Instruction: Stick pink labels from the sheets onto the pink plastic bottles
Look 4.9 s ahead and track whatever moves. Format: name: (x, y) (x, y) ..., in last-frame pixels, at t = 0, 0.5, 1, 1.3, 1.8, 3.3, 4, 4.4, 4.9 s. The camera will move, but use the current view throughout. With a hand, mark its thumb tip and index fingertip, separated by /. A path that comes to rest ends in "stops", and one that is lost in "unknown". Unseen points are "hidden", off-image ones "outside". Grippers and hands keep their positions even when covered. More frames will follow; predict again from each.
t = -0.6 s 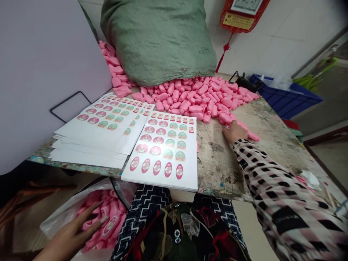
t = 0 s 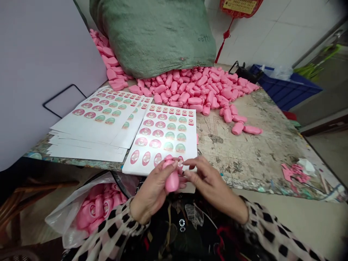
pink plastic bottle: (171, 175) (170, 168) (172, 168) (173, 167) (173, 168) (168, 175) (106, 202) (115, 217) hidden
pink plastic bottle: (238, 128) (238, 128) (238, 128) (238, 128) (238, 128) (238, 128) (238, 128) (235, 130) (172, 173)
pink oval label: (181, 162) (181, 162) (181, 162) (179, 162) (179, 164) (169, 177) (108, 205) (115, 216) hidden
left hand: (178, 163)/(181, 160) (173, 172)/(175, 160) (174, 173)/(176, 159) (174, 173)/(177, 157) (175, 173)/(178, 156) (179, 183)/(176, 166) (118, 207)/(116, 188) unknown
right hand: (187, 173)/(182, 167) (189, 157)/(188, 158) (188, 161)/(188, 164) (185, 162)/(187, 164) (186, 164)/(187, 168) (180, 175)/(183, 176) (209, 148)/(208, 148) (235, 123)/(242, 124) (177, 173)/(176, 155)

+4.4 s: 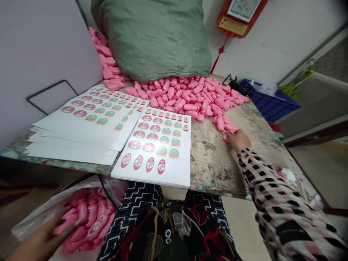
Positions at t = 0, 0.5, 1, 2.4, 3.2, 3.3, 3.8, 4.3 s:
pink plastic bottle: (227, 138) (165, 180) (137, 179) (152, 169) (140, 176) (143, 176) (148, 177) (149, 180)
pink oval label: (162, 166) (162, 166) (162, 166) (162, 167) (156, 176) (156, 177) (155, 177) (154, 180)
right hand: (227, 132)/(234, 133) (170, 179)/(170, 160) (172, 163)/(171, 161) (165, 165)/(168, 169) (160, 174)/(167, 178) (160, 175)/(166, 179) (160, 175)/(164, 177) (165, 176)/(168, 175)

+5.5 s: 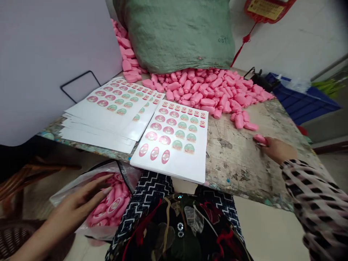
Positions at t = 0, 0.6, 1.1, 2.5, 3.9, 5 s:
pink plastic bottle: (261, 140) (160, 189) (149, 164) (150, 166) (150, 166) (159, 184)
left hand: (116, 189)/(120, 178) (173, 204)/(177, 189) (160, 164)/(161, 157) (157, 166)/(161, 159) (156, 167)/(161, 159) (160, 183)/(173, 164)
right hand: (254, 143)/(259, 144) (177, 169)/(173, 161) (175, 151)/(176, 151) (175, 153)/(175, 154) (175, 154)/(176, 156) (171, 156)/(173, 161)

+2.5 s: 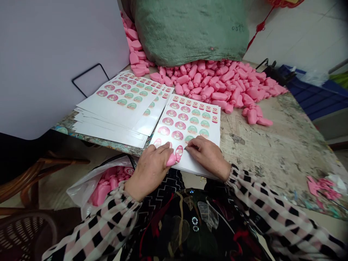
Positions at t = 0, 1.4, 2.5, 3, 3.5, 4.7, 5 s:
pink plastic bottle: (171, 159) (170, 159) (181, 178) (181, 178) (164, 166) (185, 153) (187, 152)
pink oval label: (179, 152) (179, 152) (179, 152) (182, 144) (180, 154) (185, 154) (186, 154)
left hand: (171, 160)/(174, 153) (170, 161)/(174, 154) (175, 178)/(188, 159) (177, 178)/(187, 160) (162, 143)/(183, 152) (175, 133)/(194, 138) (176, 134)/(197, 138)
right hand: (190, 147)/(189, 149) (189, 148)/(190, 151) (185, 151)/(187, 155) (187, 145)/(190, 149) (189, 151)/(196, 155) (193, 151)/(198, 156) (193, 152)/(200, 156)

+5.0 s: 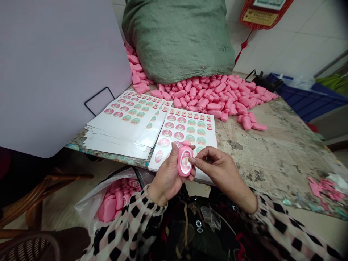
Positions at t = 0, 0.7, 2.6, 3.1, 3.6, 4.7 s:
pink plastic bottle: (184, 159) (208, 157) hidden hidden hidden hidden
pink plastic bottle: (246, 123) (246, 123) (248, 121) (161, 169) (163, 164) (162, 167)
pink oval label: (186, 162) (211, 157) hidden hidden hidden hidden
left hand: (176, 144)/(195, 146) (223, 166)/(217, 149) (141, 185)/(141, 174) (172, 158)/(172, 152) (168, 166)/(165, 155) (168, 169)/(164, 155)
right hand: (192, 159)/(198, 163) (216, 160)/(216, 164) (241, 126)/(243, 121) (181, 158)/(177, 152) (178, 152)/(178, 153) (175, 156)/(177, 158)

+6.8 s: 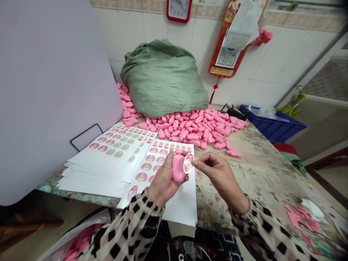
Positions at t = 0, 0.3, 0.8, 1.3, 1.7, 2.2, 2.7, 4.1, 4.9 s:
pink plastic bottle: (178, 167) (189, 160) (186, 162) (184, 164) (183, 167) (162, 187) hidden hidden hidden
pink plastic bottle: (234, 154) (234, 154) (234, 154) (234, 154) (234, 154) (234, 154) (230, 153) (142, 219) (143, 220)
pink oval label: (188, 163) (192, 160) (188, 164) (186, 164) (184, 165) (163, 190) hidden hidden hidden
left hand: (173, 150)/(185, 154) (185, 144)/(198, 148) (183, 146)/(195, 150) (180, 147)/(193, 151) (193, 172)/(190, 162) (174, 199)/(168, 179) (81, 230)/(70, 219) (140, 222)/(143, 198) (136, 226)/(142, 199)
right hand: (194, 162)/(200, 166) (198, 160)/(203, 163) (194, 161)/(199, 165) (192, 162)/(196, 166) (197, 159)/(201, 160) (208, 160)/(207, 155) (231, 154)/(235, 156) (143, 183)/(146, 184) (143, 186)/(146, 186)

